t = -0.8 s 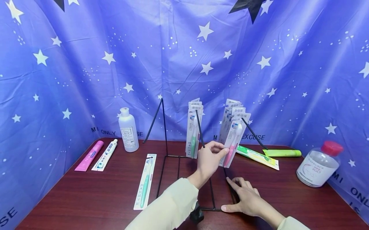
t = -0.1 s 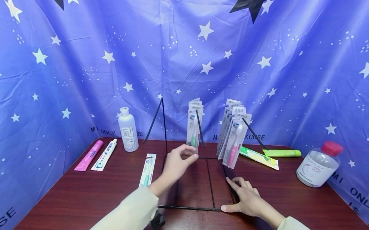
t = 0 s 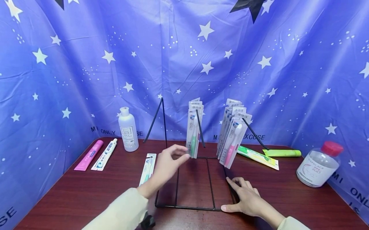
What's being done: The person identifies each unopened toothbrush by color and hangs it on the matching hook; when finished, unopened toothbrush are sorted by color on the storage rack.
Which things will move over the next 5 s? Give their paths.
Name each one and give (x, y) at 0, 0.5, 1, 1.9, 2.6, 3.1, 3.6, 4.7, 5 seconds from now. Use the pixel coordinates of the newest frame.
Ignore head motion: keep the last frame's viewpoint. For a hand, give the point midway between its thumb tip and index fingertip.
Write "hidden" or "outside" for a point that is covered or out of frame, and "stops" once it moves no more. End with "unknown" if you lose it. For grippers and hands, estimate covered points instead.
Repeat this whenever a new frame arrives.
packaged green toothbrush: (146, 178) (146, 178) (145, 181) (145, 181) (143, 179) (142, 177) (161, 175) (193, 173) (195, 165)
left hand: (191, 154) (148, 167) (147, 177) (148, 179) (145, 176) (144, 173) (163, 174) (191, 178) (193, 169)

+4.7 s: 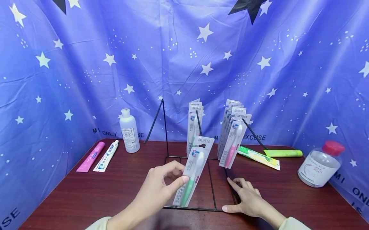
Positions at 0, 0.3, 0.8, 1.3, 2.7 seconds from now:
packaged green toothbrush: (193, 172) (194, 165) (196, 147) (195, 139) (195, 137)
left hand: (191, 178) (193, 169) (195, 152) (195, 143) (183, 157)

